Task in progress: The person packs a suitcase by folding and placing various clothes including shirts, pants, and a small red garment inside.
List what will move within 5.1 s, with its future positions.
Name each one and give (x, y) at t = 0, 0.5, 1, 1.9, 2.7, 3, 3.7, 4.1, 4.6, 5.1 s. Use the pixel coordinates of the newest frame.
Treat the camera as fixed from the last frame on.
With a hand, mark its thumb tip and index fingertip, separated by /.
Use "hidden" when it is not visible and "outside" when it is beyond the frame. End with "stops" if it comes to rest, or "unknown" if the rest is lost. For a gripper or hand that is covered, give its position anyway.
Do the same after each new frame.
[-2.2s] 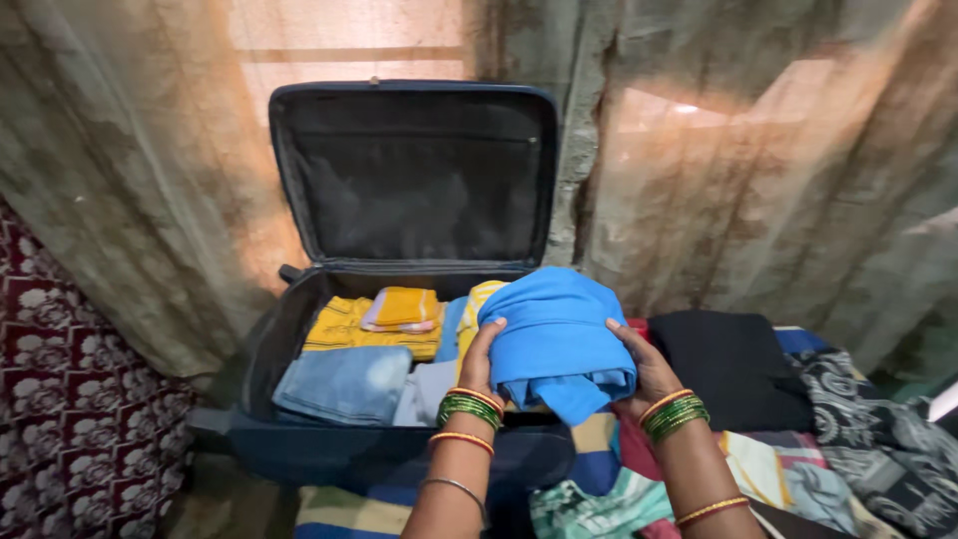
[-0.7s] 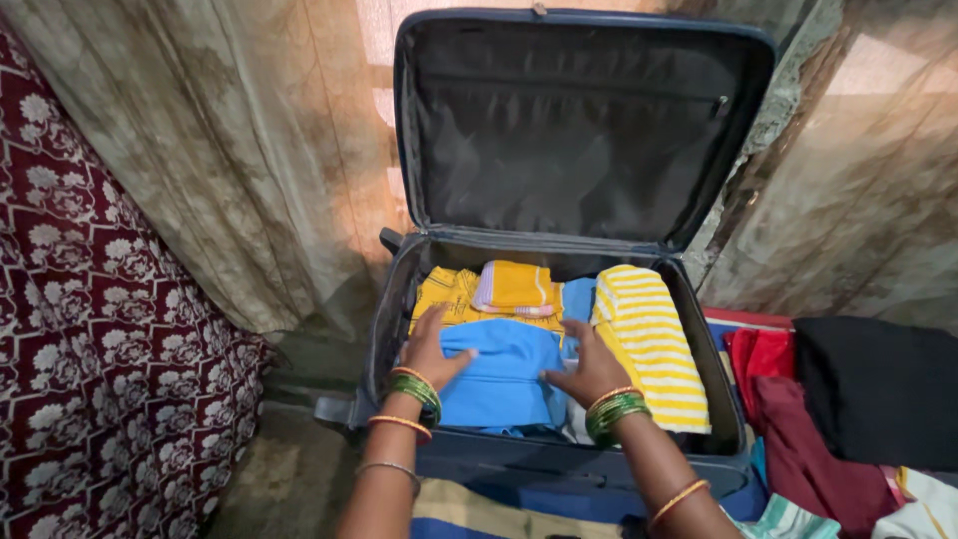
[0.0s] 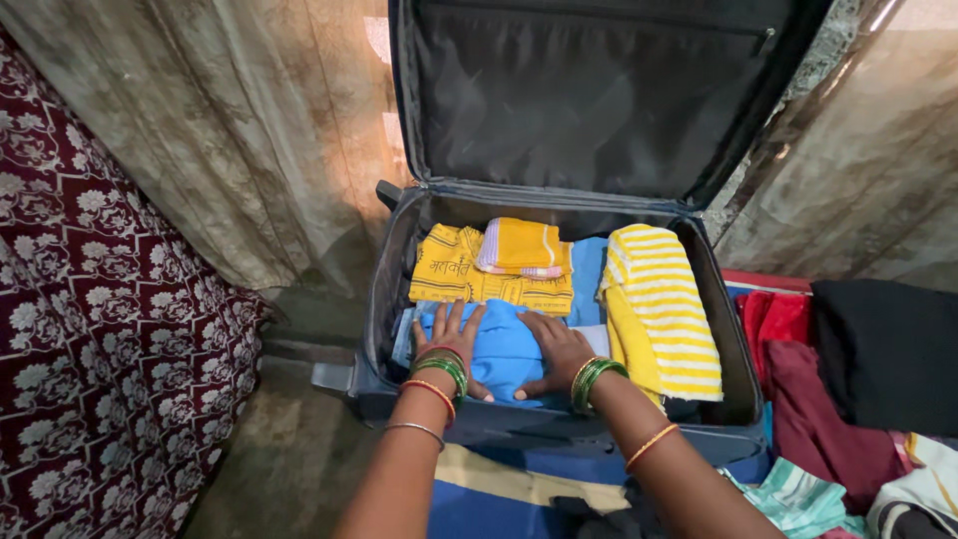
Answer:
dark brown shorts with white stripe: (921, 526) (921, 526) (921, 526) (921, 526) outside outside (833, 384) (850, 367) (858, 380) (888, 367)
left hand: (484, 407)/(480, 303) (482, 404)/(476, 310) (444, 294)/(473, 267) (740, 356)/(755, 335) (879, 435)/(864, 429) (867, 429)/(851, 452) (889, 365)/(849, 341) (952, 323)/(929, 296) (950, 387)/(908, 342) outside/(933, 333)
right hand: (522, 399)/(521, 314) (526, 391)/(533, 319) (729, 309)/(678, 283) outside (872, 520)/(861, 481) (897, 502)/(891, 486) (951, 333)/(944, 327) outside outside outside

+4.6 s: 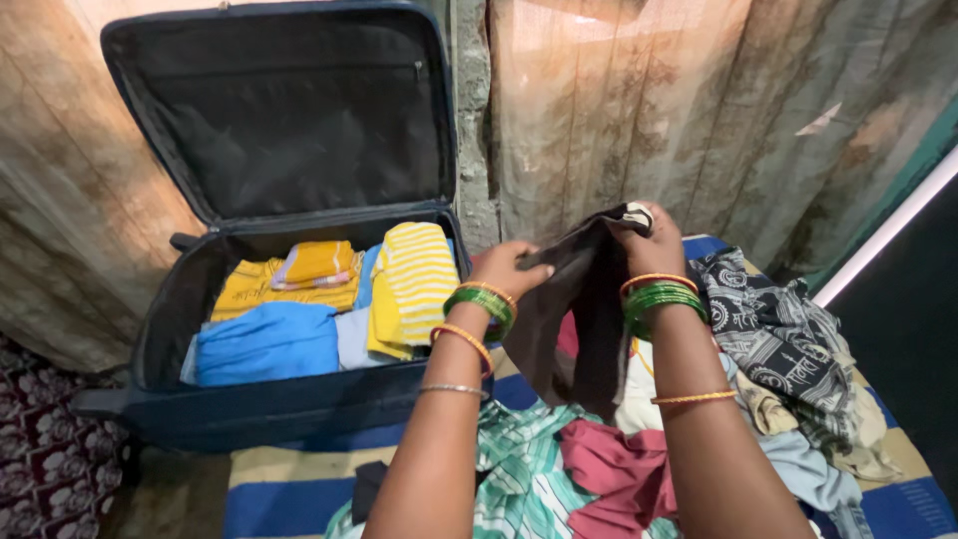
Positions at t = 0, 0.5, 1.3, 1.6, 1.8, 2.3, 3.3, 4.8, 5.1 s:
dark brown shorts with white stripe: (576, 299) (581, 283) (591, 280) (587, 283) (576, 283) (580, 296) (594, 302) (607, 340) (601, 335)
left hand: (551, 271)/(536, 251) (522, 238)/(515, 235) (523, 221)/(505, 231) (550, 227)/(540, 222) (575, 230)/(569, 223) (570, 234)/(568, 220) (584, 268)/(582, 255) (603, 287)/(597, 273) (615, 293)/(599, 266)
right hand: (612, 225)/(621, 212) (645, 231)/(653, 209) (643, 226)/(645, 230) (611, 231)/(619, 234) (599, 231)/(604, 233) (616, 225)/(619, 208) (642, 227)/(622, 230) (632, 324)/(622, 280) (624, 305)/(621, 277)

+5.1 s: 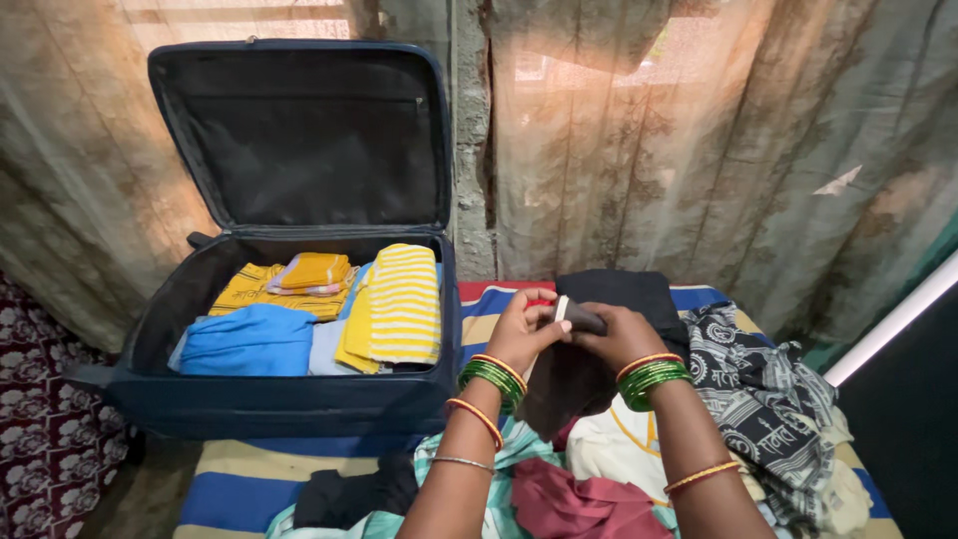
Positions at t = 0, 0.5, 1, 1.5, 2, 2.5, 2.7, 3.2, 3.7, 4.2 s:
dark brown shorts with white stripe: (566, 367) (559, 327) (548, 329) (529, 339) (529, 353) (536, 353) (539, 352) (545, 345) (535, 348) (543, 334)
left hand: (565, 326)/(554, 298) (514, 320)/(493, 305) (491, 313)/(496, 309) (522, 314)/(516, 305) (504, 291)/(522, 303) (498, 312)/(506, 316) (522, 318)/(528, 317) (542, 372)/(533, 296) (525, 322)/(508, 290) (499, 313)/(502, 303)
right hand: (569, 339)/(574, 311) (576, 276)/(565, 280) (593, 294)/(601, 295) (543, 328)/(561, 312) (512, 354)/(531, 324) (574, 311)/(588, 304) (555, 307)/(570, 303) (557, 313)/(571, 306) (545, 310)/(557, 310) (550, 312)/(569, 288)

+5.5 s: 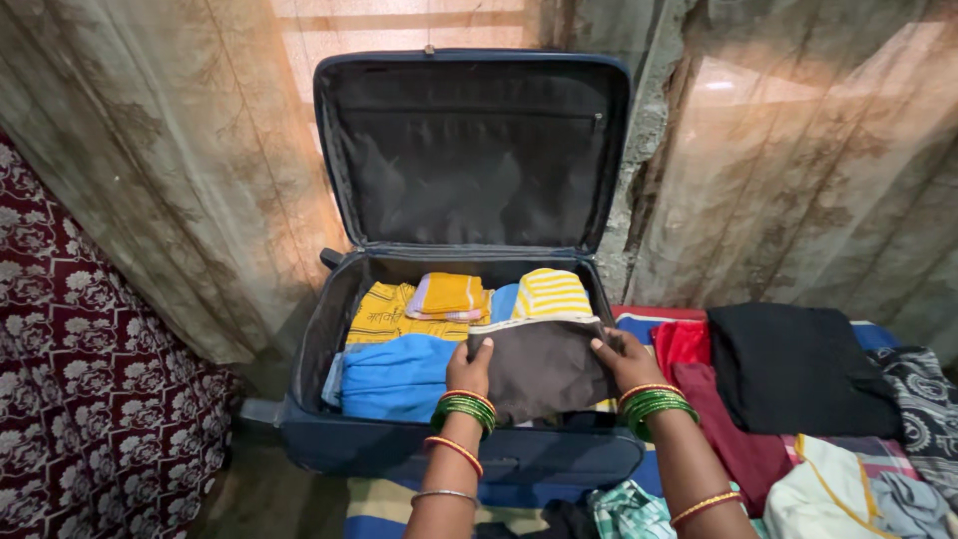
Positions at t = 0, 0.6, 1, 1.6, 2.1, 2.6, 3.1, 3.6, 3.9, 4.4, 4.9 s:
dark brown shorts with white stripe: (542, 368) (541, 383) (539, 391) (540, 394) (548, 396) stops
white top with yellow trim: (823, 491) (823, 491) (823, 491) (823, 491) (823, 491) (823, 491) (823, 491) (823, 491) (833, 504) (837, 472) (933, 409)
left hand: (489, 341)/(487, 344) (536, 417)/(511, 343) (525, 436)/(513, 347) (525, 439)/(513, 349) (510, 356)/(498, 340) (501, 332)/(534, 320) (665, 368)/(691, 367) (768, 404)/(773, 407) (776, 423)/(776, 427) (782, 433)/(755, 401) (881, 393)/(841, 301)
right hand: (595, 344)/(598, 334) (564, 402)/(572, 343) (562, 436)/(566, 349) (563, 435)/(567, 348) (571, 386)/(594, 348) (704, 340)/(678, 326) (843, 390)/(822, 378) (824, 430)/(811, 426) (784, 494)/(801, 468) (802, 411)/(801, 405) (838, 292)/(834, 290)

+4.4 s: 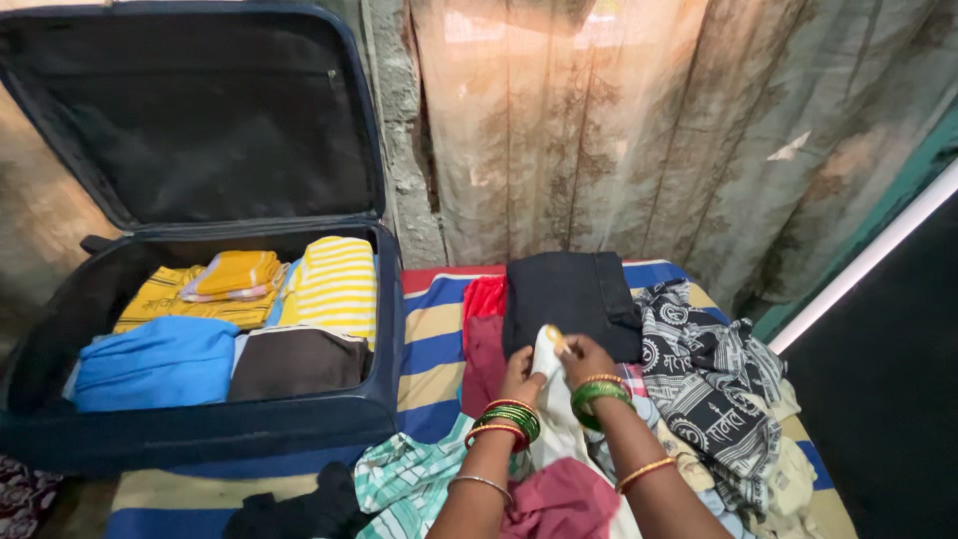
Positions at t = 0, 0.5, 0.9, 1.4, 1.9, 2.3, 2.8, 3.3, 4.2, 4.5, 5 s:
white top with yellow trim: (555, 401) (519, 334) (456, 342) (425, 318) (431, 324) (430, 327) (413, 332) (432, 347) (466, 363) (459, 363) (442, 364)
left hand: (544, 372)/(531, 346) (533, 326)/(486, 244) (473, 305)/(448, 238) (431, 258)/(392, 216) (427, 259)/(421, 242) (391, 247)/(395, 253) (382, 231)/(396, 240) (439, 290)/(439, 279) (407, 277)/(420, 266) (409, 288)/(423, 268) (401, 269)/(414, 273)
right hand: (559, 350)/(562, 345) (548, 237)/(551, 236) (499, 226)/(501, 222) (494, 240)/(481, 258) (519, 240)/(508, 252) (565, 233)/(551, 238) (480, 281)/(479, 266) (540, 245)/(531, 265) (585, 241)/(591, 258) (556, 249)/(566, 258) (541, 254)/(560, 242)

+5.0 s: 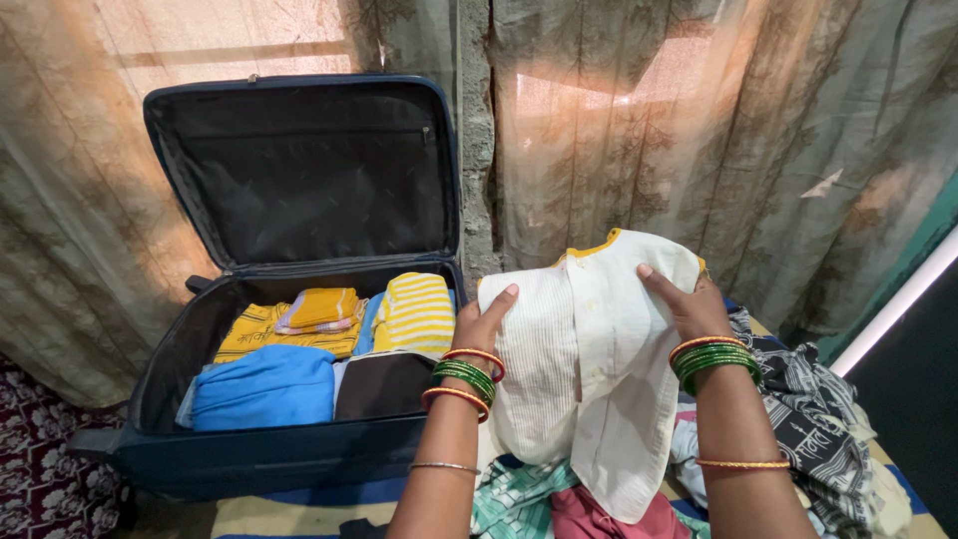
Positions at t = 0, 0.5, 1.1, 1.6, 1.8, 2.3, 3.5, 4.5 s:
white top with yellow trim: (584, 359) (582, 337) (580, 338) (578, 337) (577, 336) (559, 343) (574, 358) (552, 338)
left hand: (511, 290)/(517, 295) (506, 280)/(507, 255) (512, 287)/(513, 258) (544, 288)/(540, 247) (558, 282)/(556, 248) (490, 261)/(493, 245) (556, 273)/(554, 273) (513, 238)/(524, 227)
right hand: (643, 271)/(652, 263) (645, 264)/(649, 243) (638, 269)/(640, 251) (590, 271)/(596, 251) (580, 275)/(579, 249) (589, 297)/(602, 273) (570, 288)/(586, 252) (560, 314)/(566, 278)

